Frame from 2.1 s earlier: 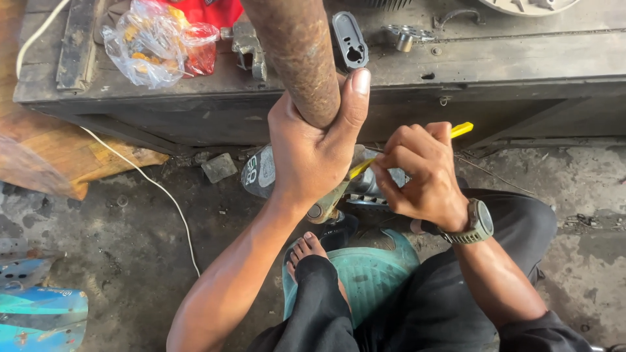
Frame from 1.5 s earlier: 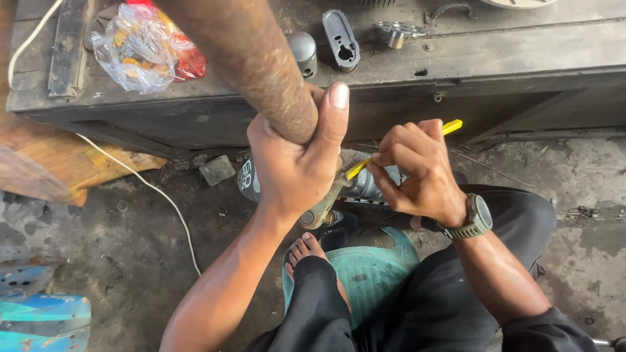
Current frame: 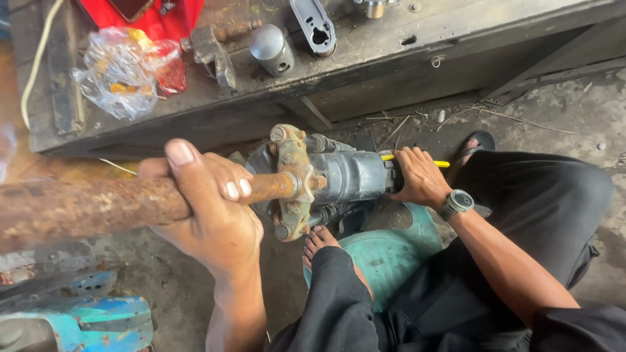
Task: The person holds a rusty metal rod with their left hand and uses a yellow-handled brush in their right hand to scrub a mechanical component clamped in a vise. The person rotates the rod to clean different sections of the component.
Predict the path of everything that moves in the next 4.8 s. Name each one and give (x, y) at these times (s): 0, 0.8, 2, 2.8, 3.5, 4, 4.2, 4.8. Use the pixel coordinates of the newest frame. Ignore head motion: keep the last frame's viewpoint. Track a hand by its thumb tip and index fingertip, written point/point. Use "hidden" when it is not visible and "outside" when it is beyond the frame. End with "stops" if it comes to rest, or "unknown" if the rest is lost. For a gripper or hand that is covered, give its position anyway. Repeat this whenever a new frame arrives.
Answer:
motorcycle front fork with rusty stem and wheel: (279, 186) (280, 190) (260, 198) (275, 197) (265, 207) (267, 206) (271, 204) (263, 203)
yellow-handled wire brush: (413, 160) (385, 166) (340, 210) (357, 211) (343, 205) (353, 209) (344, 197) (333, 132)
left hand: (175, 150)/(193, 179) (195, 181)/(199, 203) (175, 175)/(188, 196) (220, 176)/(234, 218) (204, 190)/(223, 228) (206, 189)/(222, 228) (213, 186)/(227, 227) (186, 210)/(192, 230)
right hand: (387, 197)/(393, 156) (355, 179)/(363, 160) (318, 199)/(327, 198) (327, 204)/(334, 200) (309, 200)/(318, 194) (321, 201)/(325, 201) (308, 189)/(317, 189) (318, 146)/(306, 131)

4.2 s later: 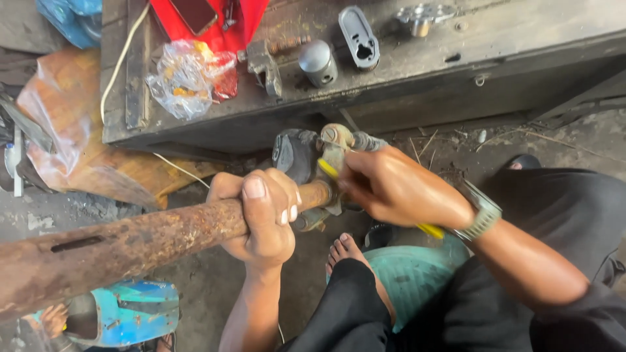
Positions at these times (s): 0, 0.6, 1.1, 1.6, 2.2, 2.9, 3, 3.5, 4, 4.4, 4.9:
motorcycle front fork with rusty stem and wheel: (313, 195) (304, 194) (303, 187) (300, 193) (305, 213) (321, 190) (325, 192) (315, 199) (298, 177) (292, 168) (280, 180)
yellow-handled wire brush: (379, 198) (373, 135) (366, 157) (392, 128) (436, 151) (436, 137) (437, 135) (419, 141) (352, 123) (339, 123) (334, 140)
left hand: (263, 173)/(271, 212) (238, 192)/(241, 211) (232, 188)/(235, 206) (219, 208)/(218, 205) (209, 205)/(225, 225) (280, 128)/(281, 153) (283, 134)/(284, 156) (257, 164)/(270, 194) (223, 173)/(235, 180) (221, 175)/(232, 188) (208, 181)/(221, 196)
right hand: (344, 188)/(353, 189) (358, 148)/(346, 133) (342, 169)/(346, 171) (373, 134)/(373, 126) (409, 162)/(426, 152) (425, 145)/(423, 144) (429, 142)/(426, 144) (401, 147)/(402, 135) (331, 152)/(343, 153) (330, 152)/(341, 157) (327, 172)/(336, 176)

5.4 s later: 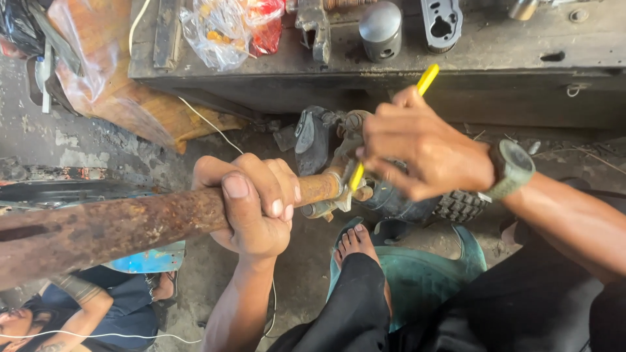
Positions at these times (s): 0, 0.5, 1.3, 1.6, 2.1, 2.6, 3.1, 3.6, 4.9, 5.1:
motorcycle front fork with rusty stem and wheel: (318, 188) (325, 185) (343, 187) (341, 185) (350, 187) (359, 179) (364, 171) (371, 168) stops
yellow-handled wire brush: (392, 128) (406, 150) (443, 139) (424, 154) (459, 128) (470, 126) (466, 133) (461, 142) (471, 131) (481, 122)
left hand: (238, 176)/(244, 190) (254, 154)/(254, 170) (280, 134)/(281, 153) (277, 130)/(280, 153) (287, 138)/(288, 156) (311, 126)/(305, 137) (330, 125)/(316, 121) (333, 118)/(321, 118) (331, 113)/(320, 117) (331, 111)/(322, 113)
right hand: (370, 164)/(375, 170) (379, 184)/(374, 186) (401, 159)/(423, 180) (385, 172)/(401, 193) (414, 143)/(430, 162) (419, 139)/(438, 160) (417, 150)/(433, 171) (408, 160)/(429, 175) (425, 146)/(442, 168) (431, 136)/(445, 152)

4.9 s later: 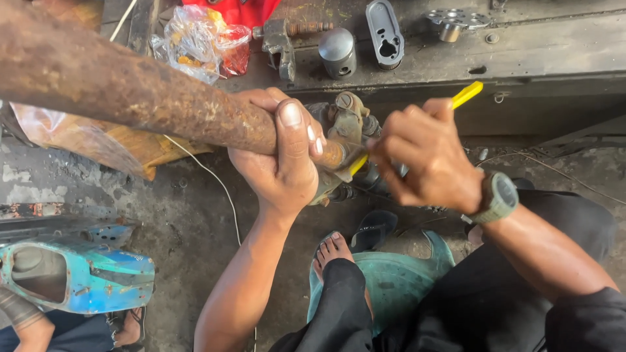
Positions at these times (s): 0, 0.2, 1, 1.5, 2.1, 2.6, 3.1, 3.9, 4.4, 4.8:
yellow-handled wire brush: (415, 129) (421, 120) (401, 143) (414, 134) (408, 137) (412, 138) (404, 144) (411, 137) (413, 135) (400, 149)
right hand: (379, 145)/(395, 164) (382, 135)/(396, 148) (363, 162)/(382, 175) (373, 151)/(395, 170) (370, 154)/(392, 175) (371, 157)/(391, 175) (360, 161)/(383, 176) (372, 152)/(393, 174) (370, 151)/(389, 168) (357, 166)/(382, 184)

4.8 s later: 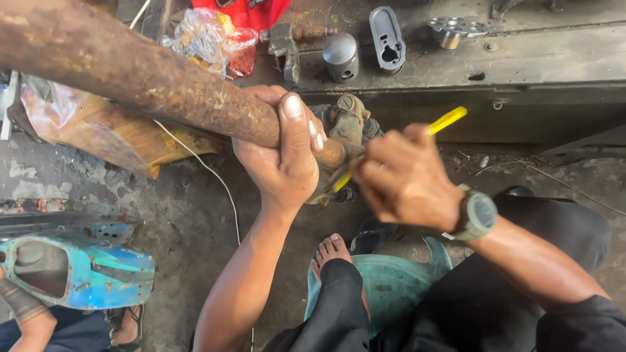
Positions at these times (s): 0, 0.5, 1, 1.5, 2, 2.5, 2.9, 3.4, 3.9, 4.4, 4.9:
yellow-handled wire brush: (399, 150) (408, 144) (417, 135) (397, 148) (400, 147) (408, 139) (408, 144) (401, 147) (394, 153) (414, 135) (400, 145)
right hand: (357, 165)/(381, 183) (364, 157)/(386, 176) (377, 145)/(391, 164) (357, 164)/(380, 180) (360, 163)/(378, 177) (369, 153)/(388, 167) (369, 160)/(383, 173) (360, 163)/(383, 178) (356, 167)/(376, 185) (372, 153)/(381, 157) (362, 162)/(382, 175)

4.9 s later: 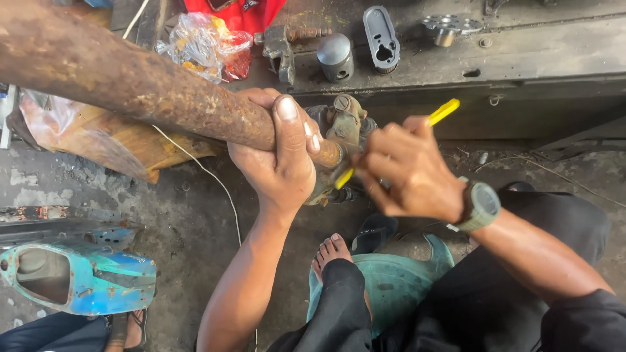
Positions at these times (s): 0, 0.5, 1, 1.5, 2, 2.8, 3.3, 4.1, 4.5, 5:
motorcycle front fork with rusty stem and wheel: (328, 154) (327, 153) (327, 153) (328, 154) (329, 156) (329, 154) (336, 149) (343, 146) (341, 151) (333, 156)
yellow-handled wire brush: (396, 145) (398, 142) (404, 136) (408, 134) (413, 126) (403, 139) (439, 145) (433, 157) (414, 127) (409, 132)
left hand: (285, 103)/(280, 108) (285, 104)/(279, 107) (283, 102)/(277, 108) (283, 103)/(281, 108) (286, 108)/(280, 113) (289, 100)/(286, 106) (271, 99)/(267, 111) (271, 91)/(266, 101) (275, 101)/(274, 112) (277, 105)/(273, 112)
right hand: (359, 162)/(379, 175) (363, 162)/(377, 171) (370, 154)/(379, 167) (375, 152)/(385, 164) (375, 140)/(388, 150) (368, 159)/(373, 166) (418, 136)/(424, 137) (412, 149)/(418, 147) (384, 143)/(388, 145) (378, 145)/(382, 158)

